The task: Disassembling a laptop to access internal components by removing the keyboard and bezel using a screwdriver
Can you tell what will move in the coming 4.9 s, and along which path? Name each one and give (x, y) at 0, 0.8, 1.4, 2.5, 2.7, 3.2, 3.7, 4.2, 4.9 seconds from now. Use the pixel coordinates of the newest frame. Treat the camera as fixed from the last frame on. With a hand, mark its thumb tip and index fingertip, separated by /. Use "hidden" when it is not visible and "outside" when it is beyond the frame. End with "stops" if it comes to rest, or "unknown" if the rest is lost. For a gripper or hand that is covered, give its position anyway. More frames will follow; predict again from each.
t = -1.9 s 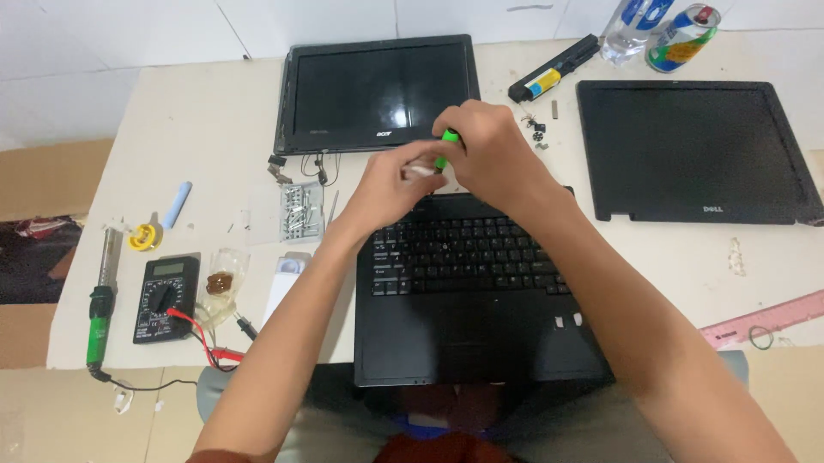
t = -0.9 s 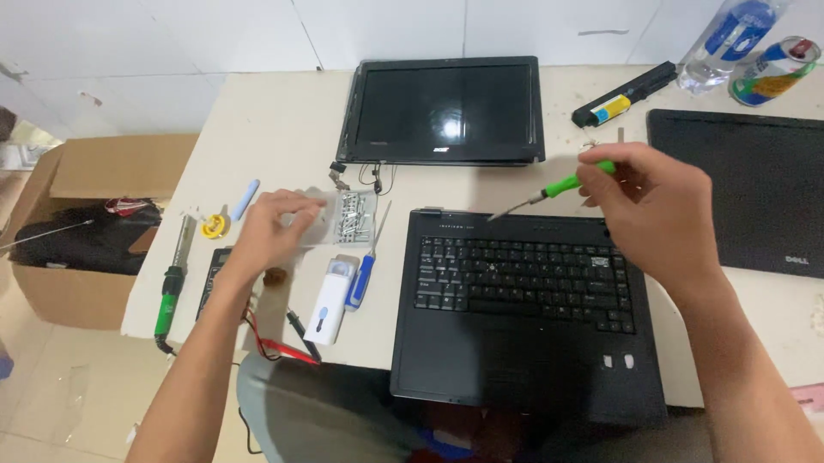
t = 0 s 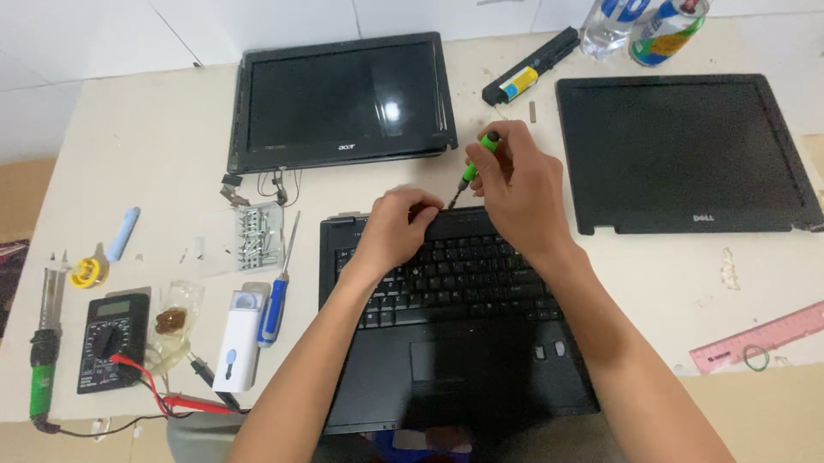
green-handled screwdriver: (470, 172) (480, 166) (484, 162) (454, 155) (470, 154) (593, 227) (588, 229) (564, 180) (525, 154)
left hand: (435, 205)/(443, 202) (434, 209)/(445, 203) (417, 205)/(424, 181) (422, 202)/(432, 188) (425, 204)/(434, 191) (430, 197)/(438, 197) (436, 200)/(444, 196) (432, 207)/(441, 199) (430, 204)/(440, 199)
right hand: (474, 143)/(482, 140) (492, 136)/(496, 136) (512, 136)/(511, 135) (470, 160)/(444, 139) (496, 162)/(481, 149) (645, 241)/(652, 227) (634, 240)/(645, 236) (607, 180)/(615, 186) (556, 166)/(554, 154)

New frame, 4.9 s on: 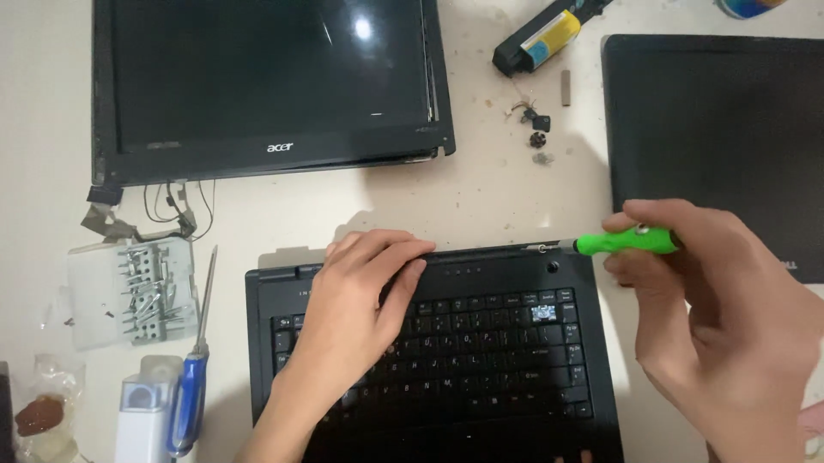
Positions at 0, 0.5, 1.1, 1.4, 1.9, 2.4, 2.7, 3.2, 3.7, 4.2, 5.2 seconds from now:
green-handled screwdriver: (597, 243) (596, 247) (502, 412) (513, 415) (668, 264) (645, 239) (656, 262) (645, 260) (631, 306) (623, 318) (631, 305)
left hand: (416, 263)/(430, 250) (413, 267)/(421, 259) (463, 366)/(496, 312) (481, 324)/(506, 295) (550, 250)/(572, 244) (551, 235)/(559, 237) (561, 248)/(589, 239) (570, 238)/(584, 236) (590, 261)/(583, 234) (601, 261)/(584, 228) (606, 261)/(616, 224)
right hand: (637, 244)/(632, 216) (615, 226)/(606, 209) (604, 341)/(580, 301) (499, 418)/(513, 400) (631, 228)/(646, 195) (583, 213)/(630, 189) (589, 233)/(628, 211) (613, 255)/(632, 211) (647, 237)/(633, 225) (638, 243)/(637, 238) (624, 257)/(603, 224)

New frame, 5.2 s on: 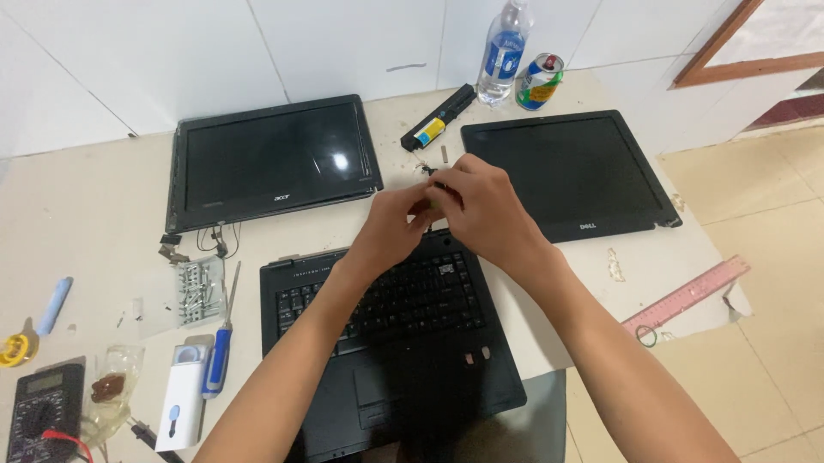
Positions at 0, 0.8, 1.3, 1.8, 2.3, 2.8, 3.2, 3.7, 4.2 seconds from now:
left hand: (442, 205)/(443, 188) (450, 201)/(438, 198) (435, 216)/(438, 204) (436, 210)/(438, 202) (439, 212)/(443, 198) (434, 216)/(446, 195) (429, 223)/(434, 208) (437, 218)/(435, 208) (444, 212)/(431, 203)

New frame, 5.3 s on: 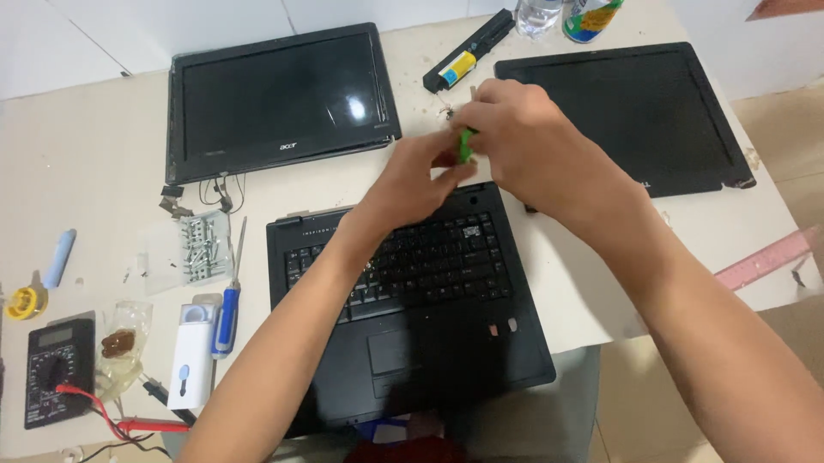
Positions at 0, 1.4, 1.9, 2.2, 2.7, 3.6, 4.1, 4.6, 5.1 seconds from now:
right hand: (487, 136)/(459, 144) (470, 129)/(494, 142) (456, 131)/(490, 141) (461, 148)/(445, 131) (457, 151)/(448, 149) (458, 132)/(473, 130) (461, 148)/(451, 139) (449, 145)/(434, 128) (457, 138)/(478, 126)

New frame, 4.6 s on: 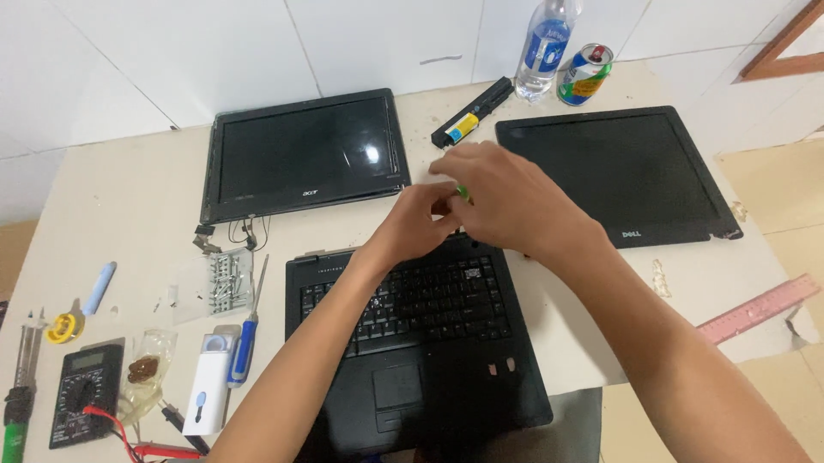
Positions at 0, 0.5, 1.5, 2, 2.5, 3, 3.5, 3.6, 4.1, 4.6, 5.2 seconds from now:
left hand: (464, 205)/(461, 212) (474, 209)/(471, 209) (477, 212)/(471, 217) (471, 214)/(456, 225) (468, 205)/(461, 218) (472, 210)/(464, 220) (464, 210)/(459, 214) (468, 211)/(465, 215) (471, 221)/(458, 220) (477, 225)/(468, 219) (439, 233)/(444, 221)
right hand: (449, 196)/(438, 181) (458, 189)/(477, 179) (458, 190)/(464, 170) (455, 199)/(447, 189) (469, 194)/(456, 176) (472, 187)/(473, 181) (461, 207)/(446, 187) (458, 195)/(467, 178) (459, 207)/(448, 196) (479, 198)/(473, 185) (474, 202)/(457, 173)

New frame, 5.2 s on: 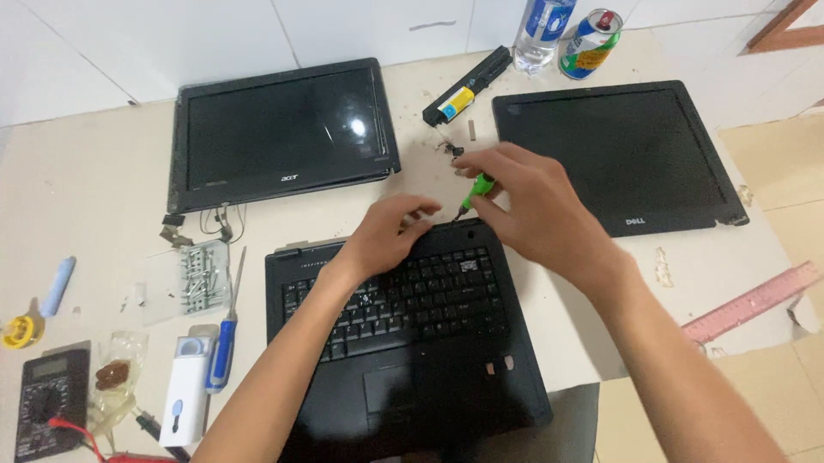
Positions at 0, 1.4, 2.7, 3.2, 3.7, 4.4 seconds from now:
green-handled screwdriver: (474, 194) (588, 283) (547, 347) (558, 346) (562, 344) (569, 253)
black laptop keyboard and palmrest assembly: (400, 333) (400, 333) (398, 338) (397, 338) (399, 336) (444, 412)
left hand: (433, 223)/(438, 210) (284, 257)/(287, 249) (298, 393)/(275, 373) (269, 382)/(270, 385) (271, 370)/(279, 365) (257, 407)/(279, 389)
right hand: (474, 193)/(455, 161) (595, 276)/(593, 276) (528, 344)/(531, 343) (528, 342)/(532, 330) (533, 338)/(532, 326) (594, 234)/(524, 256)

